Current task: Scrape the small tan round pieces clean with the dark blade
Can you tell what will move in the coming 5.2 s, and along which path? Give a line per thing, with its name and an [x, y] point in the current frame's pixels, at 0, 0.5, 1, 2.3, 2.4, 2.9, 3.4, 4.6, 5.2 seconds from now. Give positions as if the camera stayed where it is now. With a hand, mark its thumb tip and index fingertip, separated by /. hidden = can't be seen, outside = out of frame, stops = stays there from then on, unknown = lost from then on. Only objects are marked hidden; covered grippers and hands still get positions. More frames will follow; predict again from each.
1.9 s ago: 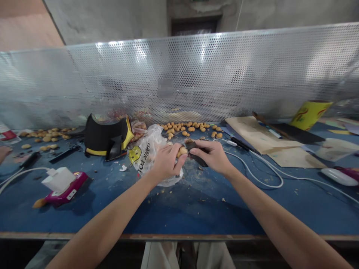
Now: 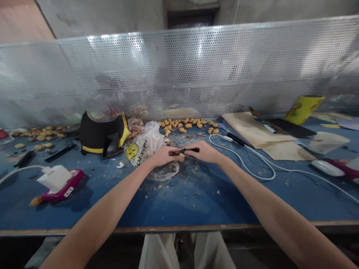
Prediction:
right hand: [185, 153]/[179, 151] [185, 152]/[178, 149] [186, 152]/[178, 150] [187, 154]/[183, 143] [188, 153]/[186, 146] [187, 152]/[184, 152] [188, 152]/[184, 152] [191, 151]/[188, 152] [193, 151]/[188, 153]

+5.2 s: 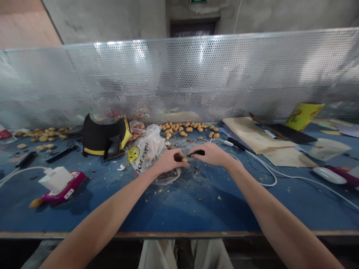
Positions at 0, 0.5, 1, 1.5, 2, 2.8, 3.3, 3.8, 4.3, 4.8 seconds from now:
small tan round piece: [185, 160] [184, 160] [185, 160] [169, 139] [173, 146] [173, 146] [172, 145] [171, 143] [172, 144] [179, 156]
dark blade: [197, 153] [196, 153] [197, 153] [205, 138] [207, 135] [190, 146] [192, 144] [182, 154] [189, 143] [192, 145]
left hand: [189, 165]/[182, 161] [189, 165]/[182, 161] [189, 165]/[183, 160] [175, 142]/[159, 125] [177, 149]/[173, 137] [176, 149]/[170, 131] [176, 148]/[171, 133] [174, 146]/[170, 133] [175, 147]/[172, 133] [182, 161]/[182, 147]
right hand: [193, 155]/[189, 157] [193, 155]/[190, 156] [193, 156]/[189, 157] [201, 140]/[206, 123] [203, 136]/[204, 132] [190, 147]/[187, 144] [191, 146]/[189, 143] [180, 157]/[179, 153] [188, 146]/[187, 143] [188, 148]/[186, 139]

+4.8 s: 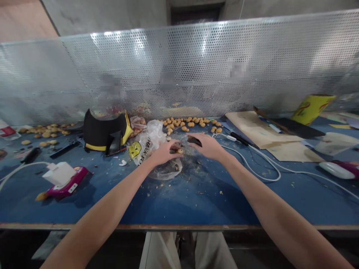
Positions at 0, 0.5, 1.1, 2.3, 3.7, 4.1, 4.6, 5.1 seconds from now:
dark blade: [194, 140] [190, 147] [189, 148] [192, 149] stops
left hand: [183, 156]/[183, 142] [184, 157]/[181, 153] stops
right hand: [189, 143]/[187, 134] [185, 149]/[182, 148] stops

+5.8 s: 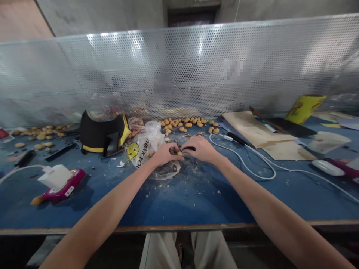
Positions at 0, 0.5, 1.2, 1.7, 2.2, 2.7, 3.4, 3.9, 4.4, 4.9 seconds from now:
dark blade: [189, 148] [188, 148] [191, 149] [189, 148] [190, 150] [189, 149] [190, 150] [196, 145] [196, 137] [189, 148]
right hand: [185, 149]/[182, 150] [184, 149]/[181, 150] [186, 151]/[184, 152] [183, 150]/[182, 149] [185, 152]/[184, 153] [184, 152]/[183, 153] [185, 152]/[184, 154] [190, 147]/[191, 148] [190, 136]/[185, 136] [188, 147]/[187, 147]

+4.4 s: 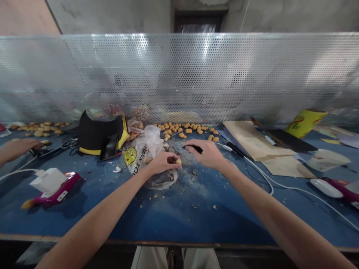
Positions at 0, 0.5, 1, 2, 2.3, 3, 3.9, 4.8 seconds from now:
dark blade: [195, 148] [187, 157] [188, 160] stops
right hand: [188, 147]/[184, 146] [186, 156]/[185, 155] [184, 161]/[182, 159] stops

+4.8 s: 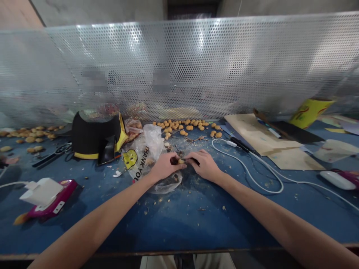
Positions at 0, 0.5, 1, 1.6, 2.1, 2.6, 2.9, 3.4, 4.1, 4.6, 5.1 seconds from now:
left hand: [187, 166]/[179, 165] [187, 165]/[179, 165] [187, 165]/[179, 165] [187, 165]/[179, 165] [187, 165]/[179, 165] [188, 166]/[179, 165] [184, 167]/[183, 160] [184, 171]/[187, 164] stops

